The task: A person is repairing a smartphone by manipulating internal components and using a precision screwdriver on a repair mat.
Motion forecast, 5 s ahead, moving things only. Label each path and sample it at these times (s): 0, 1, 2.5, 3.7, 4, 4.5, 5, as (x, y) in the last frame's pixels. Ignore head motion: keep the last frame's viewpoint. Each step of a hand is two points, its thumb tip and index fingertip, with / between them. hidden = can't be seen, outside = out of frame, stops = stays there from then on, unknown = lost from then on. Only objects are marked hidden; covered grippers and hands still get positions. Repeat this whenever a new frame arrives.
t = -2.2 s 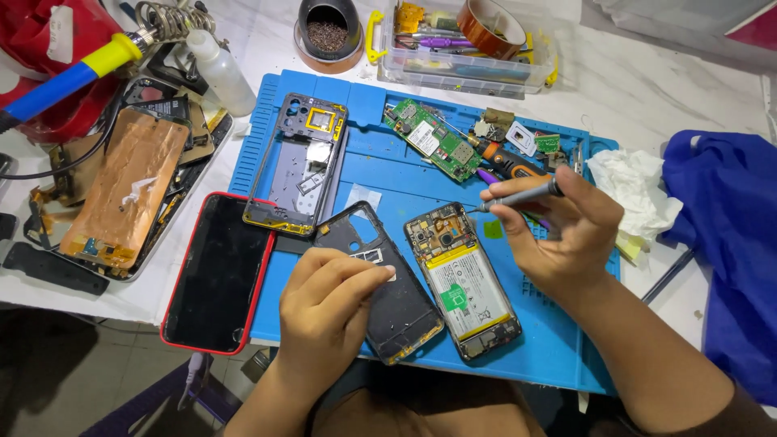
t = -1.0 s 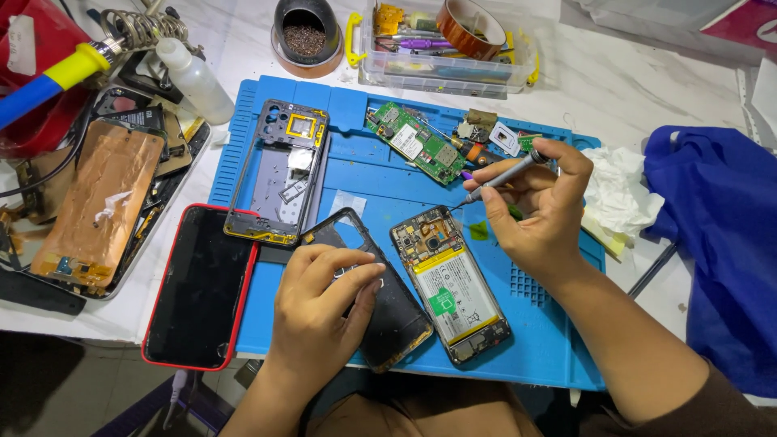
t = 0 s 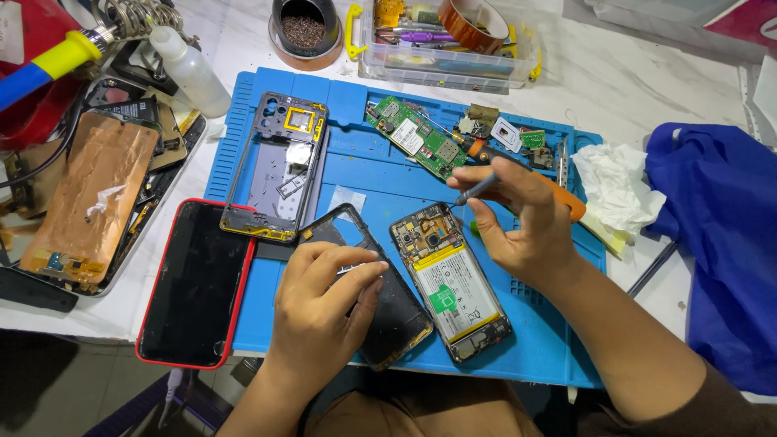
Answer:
silver precision screwdriver: (478, 188) (462, 186) (470, 183) (548, 340) (507, 358) (500, 354) (501, 348)
left hand: (376, 277)/(378, 266) (376, 324)/(378, 331) (375, 318)/(380, 340) (383, 313)/(360, 301) (383, 320)/(360, 307) (386, 321)/(362, 308) (384, 320)/(368, 299)
right hand: (470, 208)/(495, 167) (458, 207)/(472, 172) (447, 208)/(484, 175) (541, 347)/(507, 321) (465, 351)/(463, 332) (479, 360)/(474, 331) (481, 354)/(477, 321)

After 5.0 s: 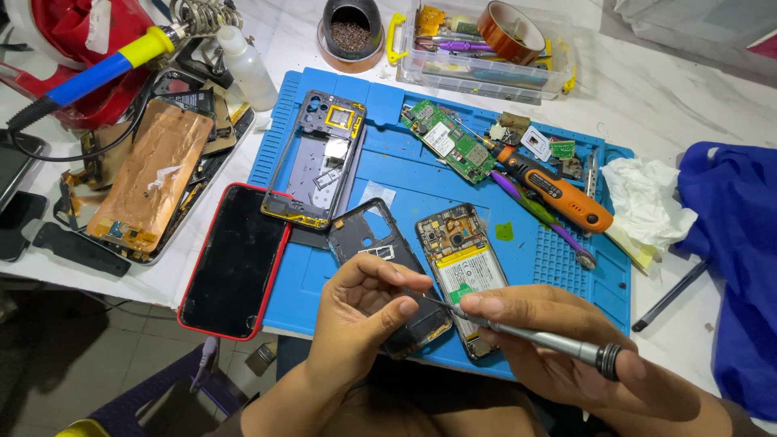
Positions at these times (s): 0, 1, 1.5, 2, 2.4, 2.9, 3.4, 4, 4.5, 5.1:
silver precision screwdriver: (528, 335) (554, 197) (550, 180) (546, 168) (542, 171) (540, 175) (526, 191) (506, 181) (495, 185) (493, 187)
left hand: (414, 304)/(400, 284) (439, 298)/(438, 274) (442, 282)/(456, 247) (452, 271)/(442, 220) (458, 270)/(437, 221) (420, 248)/(424, 221) (395, 250)/(421, 247) (402, 245)/(427, 239) (398, 245)/(428, 228) (399, 247)/(429, 229)
right hand: (508, 341)/(506, 307) (534, 211)/(590, 168) (527, 197)/(588, 146) (520, 186)/(580, 136) (517, 192)/(573, 140) (516, 197)/(576, 144) (506, 213)/(557, 158) (489, 202)/(539, 150) (481, 205)/(524, 154) (480, 208)/(524, 156)

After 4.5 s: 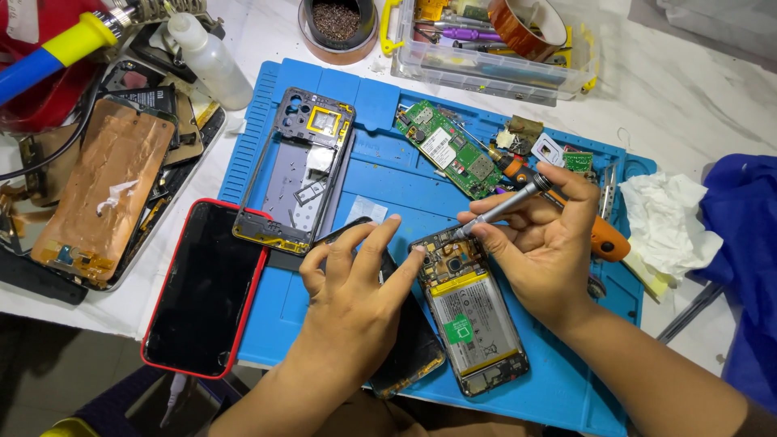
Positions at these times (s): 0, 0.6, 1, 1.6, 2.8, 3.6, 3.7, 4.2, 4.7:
silver precision screwdriver: (495, 211) (494, 213) (494, 214) (495, 209) (493, 207) (513, 243) (514, 245) (523, 256) (516, 253)
left hand: (383, 274)/(418, 255) (384, 276)/(419, 256) (385, 276)/(424, 253) (383, 281)/(424, 253) (385, 280)/(425, 254) (438, 281)/(426, 296) (435, 280)/(428, 294) (437, 282)/(430, 286) (428, 271)/(427, 287)
right hand: (479, 231)/(532, 177) (478, 235)/(532, 181) (477, 234)/(531, 179) (478, 233)/(528, 176) (478, 225)/(523, 171) (496, 263)/(560, 205) (495, 265)/(562, 211) (500, 278)/(581, 231) (492, 273)/(574, 224)

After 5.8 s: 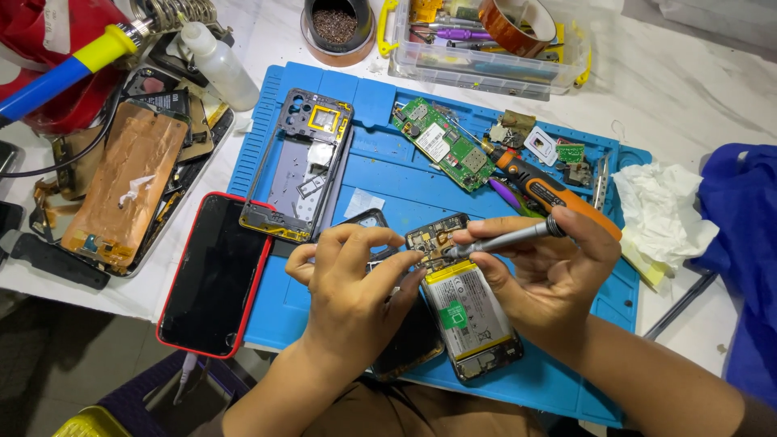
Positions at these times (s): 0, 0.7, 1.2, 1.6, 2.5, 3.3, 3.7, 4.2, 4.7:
silver precision screwdriver: (498, 240) (464, 227) (444, 235) (429, 231) (422, 237) (428, 239) (425, 239) (426, 255) (458, 220)
left hand: (423, 258)/(417, 259) (389, 255)/(411, 260) (376, 261)/(405, 264) (364, 258)/(393, 262) (364, 258)/(393, 264) (363, 258)/(391, 267) (330, 280)/(347, 281) (367, 365)/(381, 368) (390, 349)/(375, 367)
right hand: (476, 264)/(554, 222) (454, 248)/(485, 208) (444, 249)/(458, 217) (428, 246)/(437, 220) (436, 255)/(428, 229) (418, 254)/(439, 231) (440, 254)/(434, 228) (422, 255)/(433, 253) (449, 240)/(477, 194)

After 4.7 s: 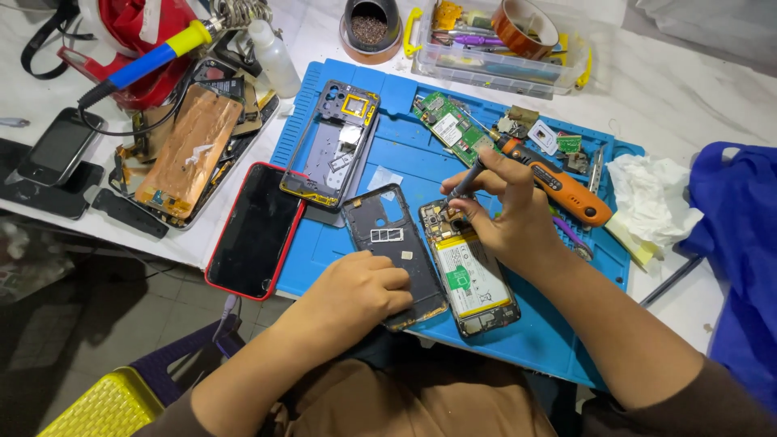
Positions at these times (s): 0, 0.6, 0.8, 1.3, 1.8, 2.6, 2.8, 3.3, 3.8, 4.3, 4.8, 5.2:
silver precision screwdriver: (464, 183) (501, 150) (501, 145) (540, 155) (544, 158) (540, 160) (536, 159) (540, 156) (539, 153) (554, 153) (537, 184) (521, 190)
left hand: (401, 299)/(388, 310) (412, 276)/(401, 284) (423, 239)/(416, 243) (445, 178)/(436, 159) (452, 190)/(449, 182) (453, 193)/(451, 182) (454, 190)/(451, 182) (452, 191)/(447, 183) (456, 190)/(453, 179) (454, 207)/(477, 198) (462, 204)/(473, 197) (457, 203)/(466, 200)
right hand: (456, 204)/(479, 156) (476, 175)/(536, 120) (478, 171)/(528, 117) (503, 175)/(596, 121) (507, 177)/(598, 143) (504, 180)/(594, 143) (505, 173)/(590, 142) (505, 176)/(591, 138) (505, 176)/(595, 130) (524, 174)/(607, 129) (512, 200)/(583, 161) (503, 207)/(560, 171)

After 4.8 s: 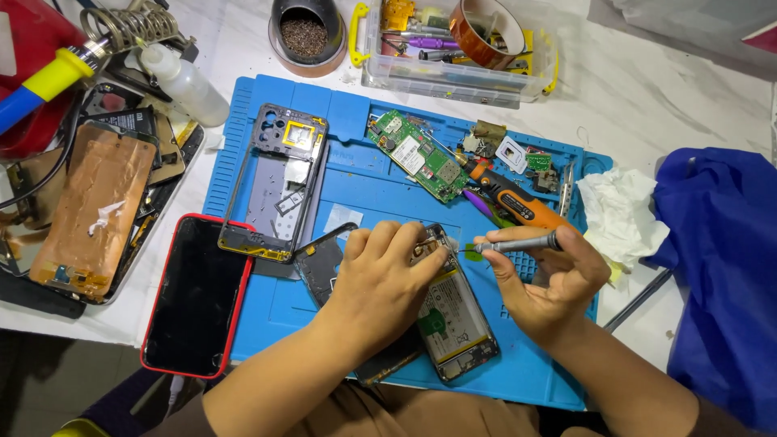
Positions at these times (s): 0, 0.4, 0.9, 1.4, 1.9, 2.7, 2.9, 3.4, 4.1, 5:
silver precision screwdriver: (512, 244) (496, 248) (490, 246) (466, 261) (466, 264) (451, 276) (454, 275) (464, 262) (461, 267) (469, 271)
left hand: (431, 259)/(442, 251) (426, 259)/(435, 254) (425, 259)/(433, 251) (419, 258)/(432, 249) (394, 246)/(413, 242) (343, 232)/(370, 221) (342, 234)/(369, 223) (346, 237)/(372, 229) (268, 271)/(295, 262) (328, 291)/(333, 311)
right hand: (486, 255)/(564, 227) (476, 260)/(539, 235) (473, 257)/(533, 234) (451, 268)/(465, 260) (449, 266)/(471, 258) (439, 274)/(446, 270) (440, 277)/(461, 266) (450, 265)/(478, 248) (451, 269)/(469, 259) (460, 270)/(488, 279)

